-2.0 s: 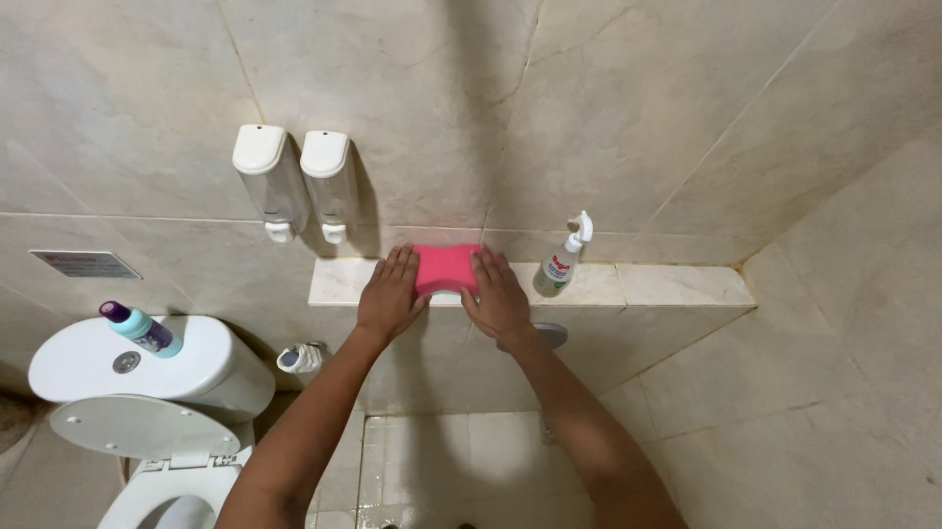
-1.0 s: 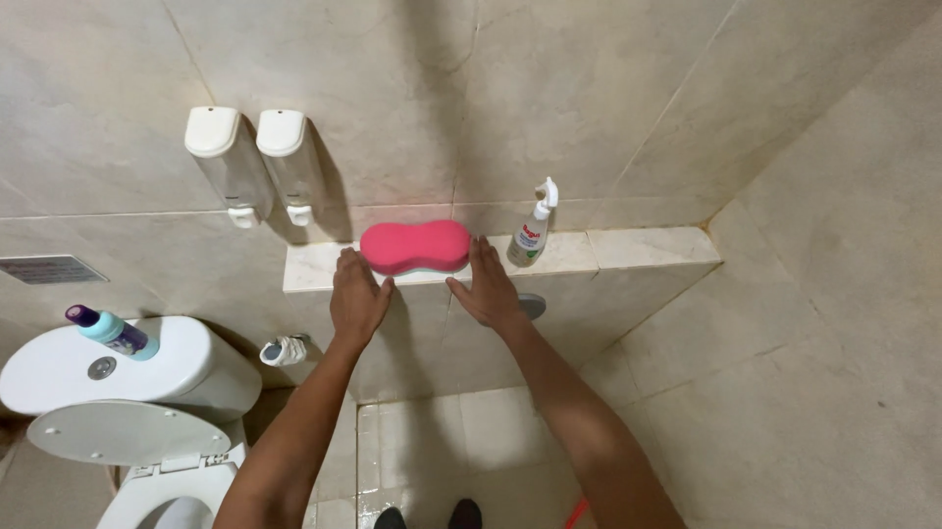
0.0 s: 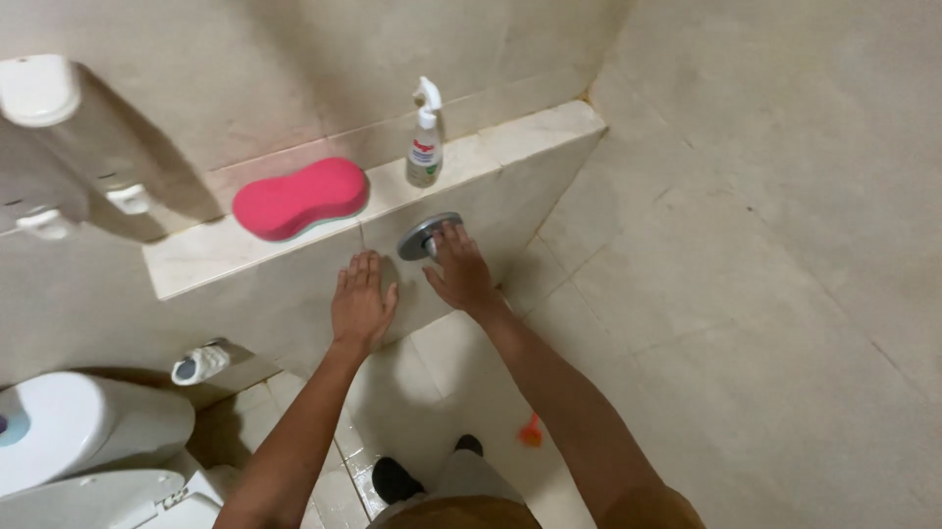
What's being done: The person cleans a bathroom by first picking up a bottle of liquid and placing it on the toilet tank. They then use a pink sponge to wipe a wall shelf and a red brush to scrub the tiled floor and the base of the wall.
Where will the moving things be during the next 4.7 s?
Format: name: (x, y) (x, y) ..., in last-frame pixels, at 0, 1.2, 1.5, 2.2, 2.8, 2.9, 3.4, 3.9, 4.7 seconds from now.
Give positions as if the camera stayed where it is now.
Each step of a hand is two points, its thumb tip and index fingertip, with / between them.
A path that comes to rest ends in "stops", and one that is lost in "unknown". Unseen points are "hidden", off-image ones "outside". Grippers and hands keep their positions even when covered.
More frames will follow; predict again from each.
left hand: (394, 286)/(371, 252) (664, 371)/(666, 328) (704, 415)/(707, 372) (694, 475)/(707, 428) (675, 480)/(695, 438) (674, 481)/(697, 439) (659, 486)/(680, 446) (622, 484)/(636, 445) (566, 443)/(582, 421)
right hand: (427, 269)/(439, 232) (721, 413)/(758, 393) (744, 453)/(779, 439) (732, 505)/(771, 497) (722, 519)/(758, 519) (719, 524)/(756, 522) (683, 512)/(723, 513) (647, 512)/(679, 510) (581, 470)/(609, 468)

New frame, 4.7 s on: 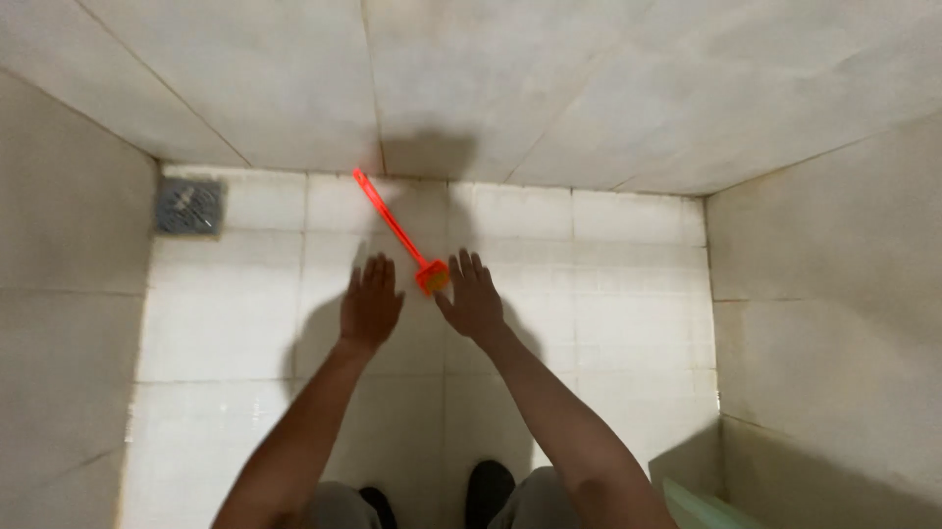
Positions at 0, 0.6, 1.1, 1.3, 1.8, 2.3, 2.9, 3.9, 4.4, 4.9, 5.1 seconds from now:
red long-handled scrub brush: (403, 240) (403, 240) (384, 265) (375, 273) (345, 346) (322, 405) (308, 425) (296, 414) (306, 405) (306, 394) (276, 411)
left hand: (402, 294)/(387, 259) (402, 260)/(409, 238) (389, 258)/(394, 249) (388, 260)/(389, 255) (372, 276)/(375, 265) (373, 263)/(373, 260) (369, 256)/(382, 256) (392, 277)/(388, 265) (397, 276)/(397, 260) (409, 280)/(410, 266) (388, 281)/(389, 268)
right hand: (437, 296)/(454, 259) (430, 281)/(447, 249) (429, 280)/(447, 249) (429, 277)/(447, 248) (412, 277)/(431, 244) (385, 291)/(415, 253) (391, 309)/(408, 312) (380, 327)/(379, 308) (391, 293)/(387, 283) (402, 292)/(402, 278) (383, 298)/(378, 288)

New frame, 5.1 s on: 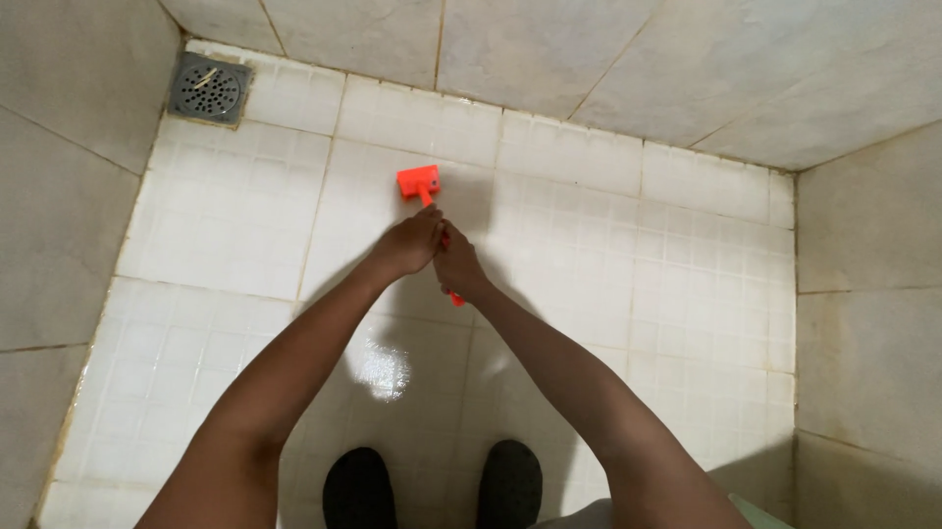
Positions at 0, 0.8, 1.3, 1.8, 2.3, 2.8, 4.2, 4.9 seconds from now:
red long-handled scrub brush: (436, 231) (438, 229) (441, 226) (425, 220) (454, 221) (405, 220) (458, 217) (429, 239)
left hand: (440, 225)/(439, 213) (439, 226)/(439, 214) (445, 230)/(441, 221) (429, 219)/(427, 210) (457, 226)/(455, 219) (406, 222)/(406, 217) (465, 210)/(458, 216) (435, 236)/(432, 223)
right hand: (438, 239)/(431, 229) (435, 238)/(435, 220) (437, 234)/(440, 215) (421, 224)/(420, 216) (450, 231)/(450, 212) (401, 233)/(404, 213) (456, 228)/(451, 215) (426, 247)/(422, 237)

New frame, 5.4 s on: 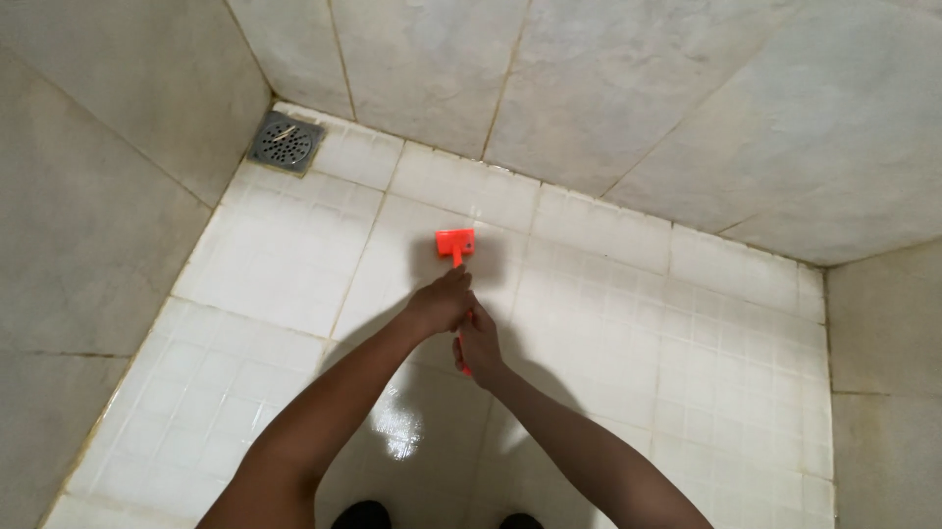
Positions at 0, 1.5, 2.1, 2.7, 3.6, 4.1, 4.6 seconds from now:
red long-handled scrub brush: (461, 297) (453, 285) (411, 281) (439, 276) (425, 267) (388, 271) (414, 260)
left hand: (458, 315)/(459, 307) (459, 291)/(460, 269) (423, 277)/(416, 260) (449, 274)/(447, 257) (434, 262)/(431, 247) (395, 267)/(392, 253) (425, 258)/(423, 243)
right hand: (462, 312)/(452, 315) (460, 300)/(447, 299) (417, 292)/(408, 301) (444, 285)/(430, 291) (430, 274)/(417, 286) (397, 285)/(382, 292) (419, 275)/(405, 278)

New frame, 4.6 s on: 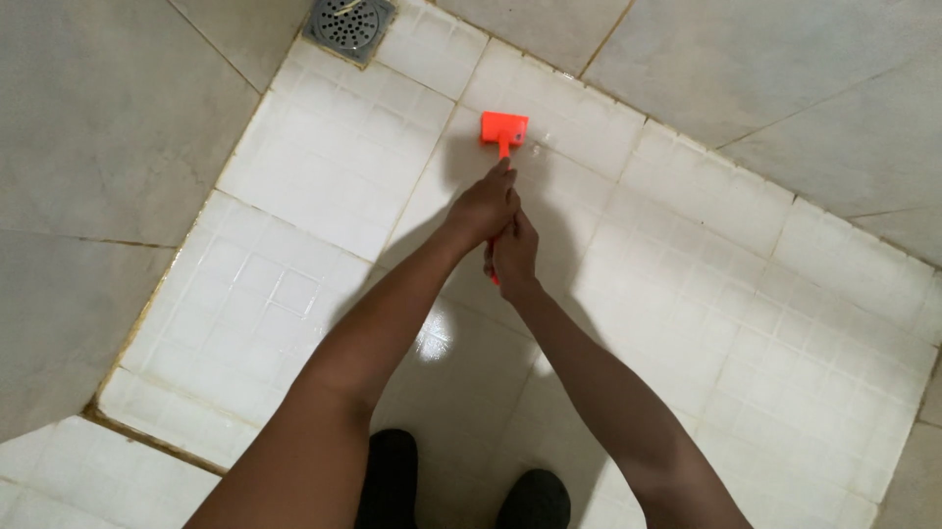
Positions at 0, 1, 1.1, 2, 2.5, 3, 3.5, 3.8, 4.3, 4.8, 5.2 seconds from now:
red long-handled scrub brush: (500, 193) (527, 199) (512, 198) (526, 204) (482, 197) (514, 205) (501, 202) (538, 205) (467, 200) (536, 208) (466, 202)
left hand: (512, 192)/(511, 172) (538, 196)/(534, 180) (521, 196)/(517, 182) (536, 203)/(534, 186) (492, 198)/(485, 177) (522, 204)/(520, 187) (512, 200)/(508, 182) (547, 210)/(542, 196) (478, 203)/(472, 184) (547, 205)/(542, 189) (480, 204)/(472, 184)
right hand: (505, 213)/(490, 212) (536, 221)/(521, 232) (514, 232)/(505, 226) (521, 231)/(521, 221) (475, 227)/(482, 210) (510, 237)/(519, 211) (500, 231)/(509, 203) (532, 235)/(544, 208) (466, 231)/(477, 202) (532, 238)/(533, 228) (465, 229)/(475, 202)

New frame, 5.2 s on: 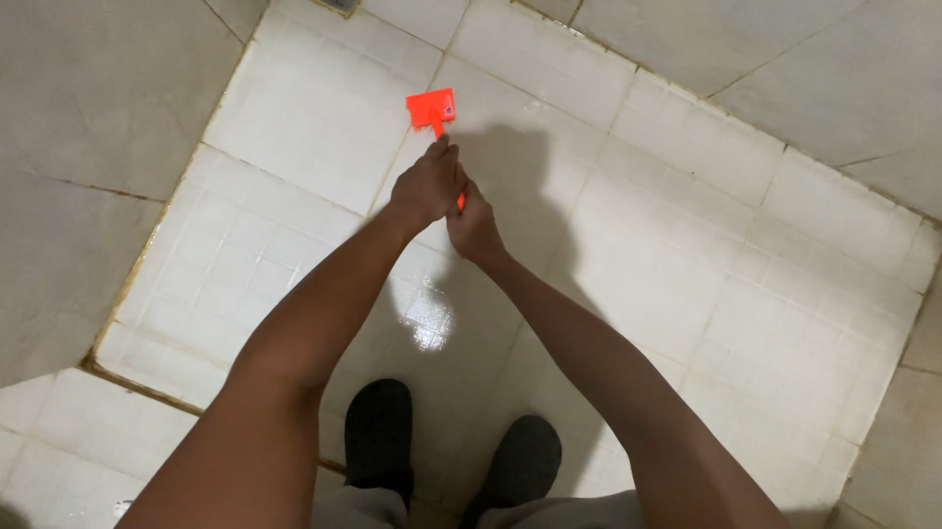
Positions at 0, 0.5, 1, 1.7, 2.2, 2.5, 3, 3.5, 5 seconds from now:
red long-handled scrub brush: (449, 168) (530, 180) (465, 168) (480, 182) (510, 205) (516, 199) (461, 187) (503, 194) (511, 198)
left hand: (463, 169)/(455, 149) (541, 185)/(535, 169) (470, 190)/(466, 176) (489, 200)/(484, 182) (517, 224)/(515, 195) (527, 220)/(521, 186) (463, 213)/(461, 193) (511, 207)/(507, 178) (513, 219)/(511, 198)
right hand: (447, 197)/(458, 168) (527, 205)/(528, 198) (462, 194)/(466, 181) (478, 208)/(480, 188) (511, 233)/(515, 221) (513, 227)/(514, 217) (456, 212)/(464, 185) (500, 223)/(505, 211) (509, 225)/(516, 212)

